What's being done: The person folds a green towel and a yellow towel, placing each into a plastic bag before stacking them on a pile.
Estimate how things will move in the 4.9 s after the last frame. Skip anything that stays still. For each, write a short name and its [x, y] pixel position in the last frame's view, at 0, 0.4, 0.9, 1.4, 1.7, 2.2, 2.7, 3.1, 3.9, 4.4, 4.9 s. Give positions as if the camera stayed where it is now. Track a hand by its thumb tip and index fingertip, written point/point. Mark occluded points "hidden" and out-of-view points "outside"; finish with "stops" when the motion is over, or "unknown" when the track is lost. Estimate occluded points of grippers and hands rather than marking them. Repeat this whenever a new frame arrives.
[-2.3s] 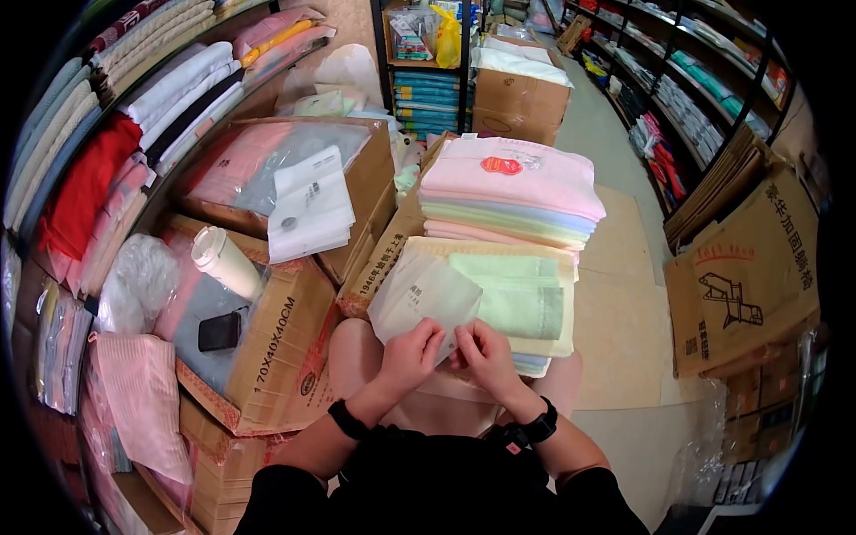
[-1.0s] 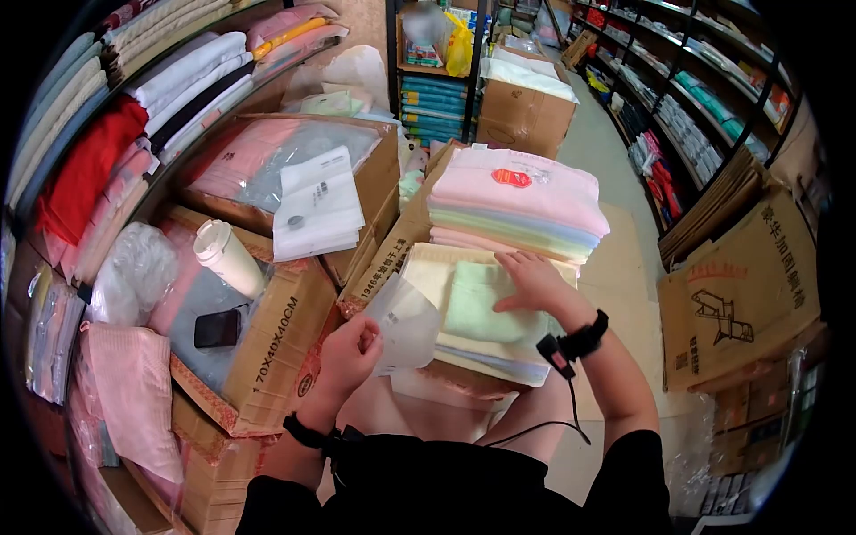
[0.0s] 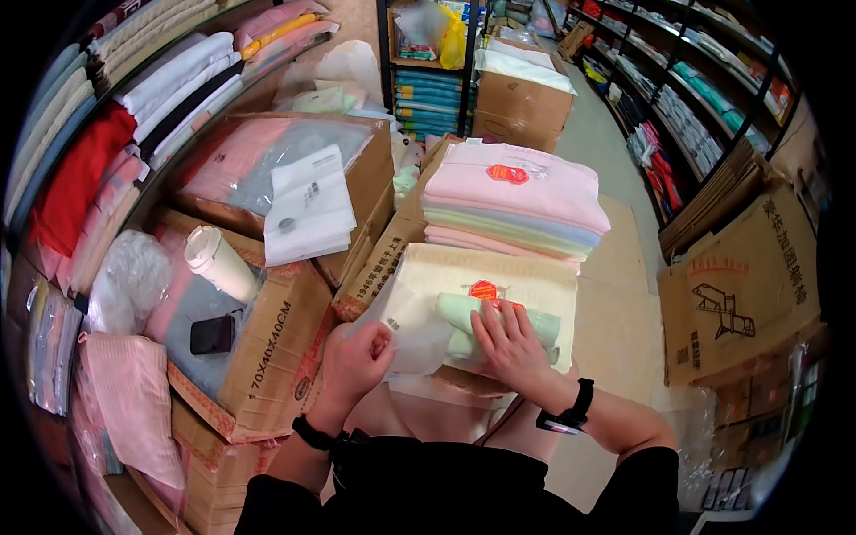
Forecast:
light green towel: [496, 329] [543, 282] [531, 342] [506, 343] [508, 352] [505, 348] [529, 365] [526, 376] [518, 340] [509, 336] [512, 335]
frosted plastic bag: [408, 334] [413, 302] [462, 305] [470, 290] [472, 290] [475, 303] [507, 302] [501, 306] [482, 312] [480, 304] [494, 300]
left hand: [390, 342]/[384, 341] [385, 307]/[378, 305] [490, 333]/[488, 318] [464, 310]/[462, 309] [473, 308]/[470, 307] [471, 342]/[465, 341] [480, 344]/[465, 337] [491, 345]/[485, 348] [504, 362]/[498, 364] [483, 363]/[476, 362] [498, 348]/[484, 335]
right hand: [490, 344]/[480, 312] [549, 291]/[550, 248] [537, 368]/[553, 319] [515, 370]/[507, 334] [516, 369]/[501, 342] [520, 365]/[510, 331] [533, 360]/[533, 320] [526, 371]/[540, 326] [518, 359]/[546, 308] [519, 361]/[534, 297] [513, 373]/[538, 335]

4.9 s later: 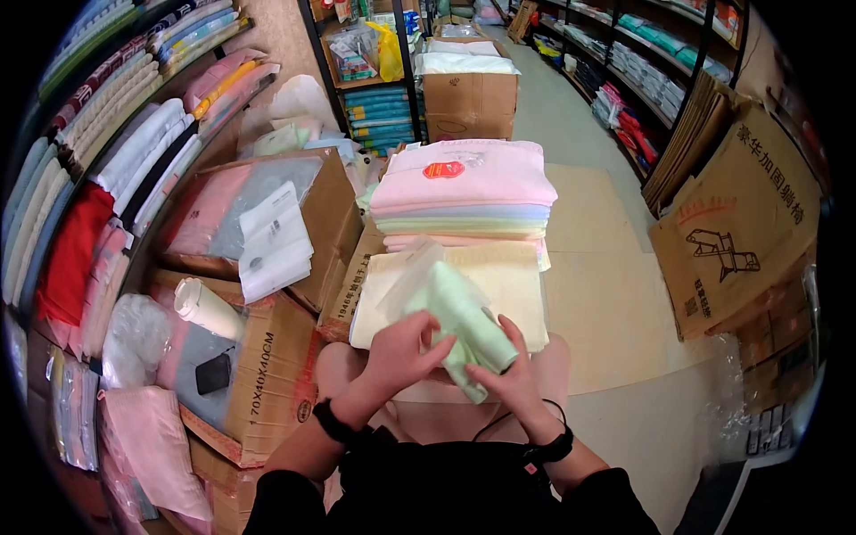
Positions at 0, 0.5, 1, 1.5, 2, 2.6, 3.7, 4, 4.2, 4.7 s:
light green towel: [464, 325] [463, 342] [454, 303] [483, 324] [474, 351] [440, 396] [477, 310] [474, 314] [444, 325] [457, 333]
frosted plastic bag: [440, 294] [430, 285] [442, 286] [476, 299] [456, 337] [426, 388] [472, 304] [472, 312] [446, 327] [463, 333]
left hand: [450, 341]/[436, 330] [469, 308]/[469, 298] [488, 336]/[492, 334] [459, 378]/[444, 371] [476, 425]/[467, 425] [497, 436]/[492, 438] [476, 378]/[469, 381] [485, 389]/[474, 392] [502, 406]/[494, 406] [395, 330]/[387, 303]
right hand: [474, 362]/[499, 320] [478, 373]/[490, 335] [483, 358]/[493, 321] [509, 366]/[508, 339] [512, 388]/[513, 365] [481, 438]/[486, 412] [517, 339]/[520, 322] [511, 340]/[508, 323] [497, 340]/[498, 324] [508, 346]/[509, 321]

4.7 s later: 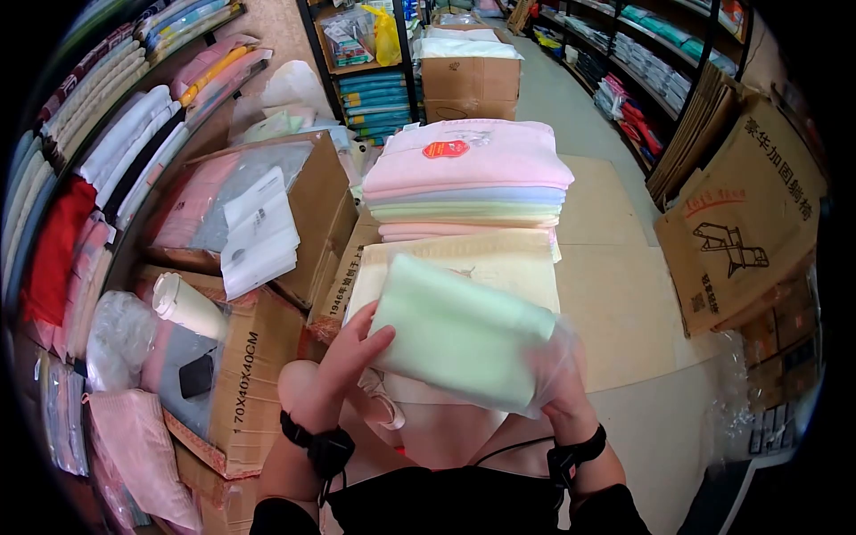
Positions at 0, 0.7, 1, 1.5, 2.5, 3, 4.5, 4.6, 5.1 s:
light green towel: [464, 334] [435, 359] [445, 374] [452, 386] [448, 395] [435, 418] [444, 421] [444, 420] [437, 417]
frosted plastic bag: [471, 334] [446, 358] [446, 369] [458, 377] [448, 387] [434, 408] [445, 412] [445, 409] [437, 411]
left hand: [391, 331]/[382, 299] [385, 358]/[382, 323] [383, 364]/[381, 333] [421, 382]/[410, 325] [414, 382]/[417, 367] [392, 378]/[398, 372] [415, 392]/[420, 388] [410, 390]/[415, 388] [401, 400]/[405, 395]
right hand: [524, 350]/[523, 319] [547, 325]/[518, 313] [540, 334]/[524, 332] [497, 363]/[500, 333] [503, 385]/[506, 357] [480, 387]/[476, 385] [480, 389]/[476, 385] [486, 386]/[482, 384] [483, 393]/[480, 395]

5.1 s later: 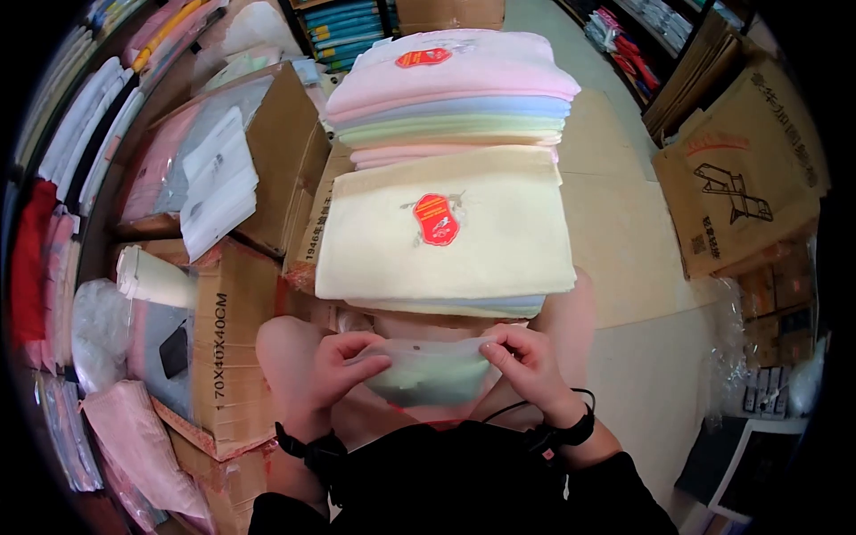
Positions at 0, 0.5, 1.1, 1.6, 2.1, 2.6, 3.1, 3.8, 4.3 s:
light green towel: [431, 377] [439, 388] [438, 380] [443, 357] [437, 369] [417, 380] [435, 391] [432, 374] [428, 384]
left hand: [387, 358]/[391, 351] [429, 377]/[422, 373] [429, 368]/[424, 365] [434, 376]/[429, 374] [417, 379]/[410, 376] [355, 378]/[353, 377] [411, 387]/[406, 354] [342, 355]/[337, 344] [357, 327]/[379, 319]
right hand: [483, 345]/[480, 347] [456, 368]/[453, 366] [451, 366]/[454, 363] [446, 369]/[451, 364] [453, 373]/[454, 369] [488, 370]/[485, 369] [483, 351]/[476, 356] [523, 319]/[501, 326] [495, 330]/[485, 305]

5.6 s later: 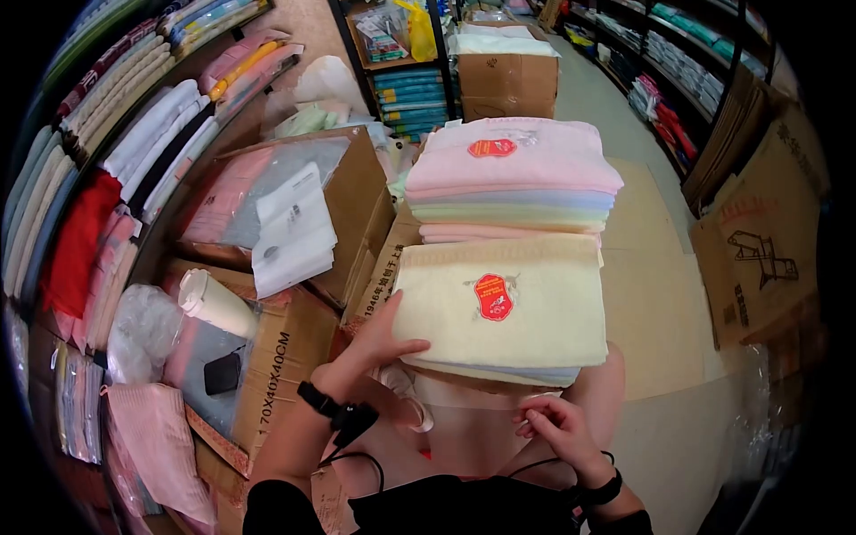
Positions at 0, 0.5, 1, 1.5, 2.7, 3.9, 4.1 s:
pale yellow towel with red label: [500, 302] [494, 304] [494, 279] [599, 269] [488, 310] [506, 303] [507, 299]
left hand: [424, 333]/[406, 298] [397, 347]/[377, 356] [478, 372]/[469, 357] [489, 354]/[505, 339] [411, 316]/[419, 314] [512, 384]/[512, 325] [504, 369]/[500, 317]
right hand: [531, 414]/[522, 406] [499, 412]/[493, 404] [488, 346]/[500, 294] [692, 281]/[685, 239] [534, 350]/[536, 313] [543, 370]/[532, 340] [529, 347]/[524, 326]

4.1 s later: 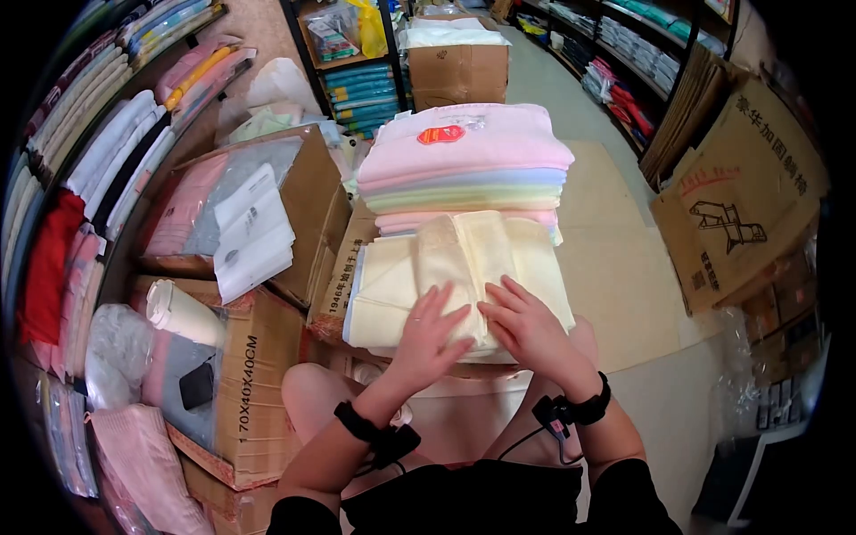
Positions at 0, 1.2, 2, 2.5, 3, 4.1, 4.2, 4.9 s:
pale yellow towel with red label: [467, 280] [474, 352] [486, 286] [475, 293] [484, 289] stops
frosted plastic bag: [253, 230] [253, 230] [253, 230] [253, 230] [253, 230] [247, 222] [239, 220] [408, 342]
left hand: [472, 349]/[462, 297] [424, 394]/[431, 340] [427, 279]/[418, 263] [432, 290]/[418, 261] [451, 321]/[437, 281] [245, 246]/[247, 244] [224, 233]/[225, 232] [465, 355]/[460, 359]
right hand: [494, 324]/[486, 303] [534, 305]/[525, 271] [535, 275]/[550, 258] [471, 323]/[488, 274] [497, 323]/[529, 275] [549, 332]/[556, 311] [555, 330]/[560, 311] [455, 390]/[463, 361]

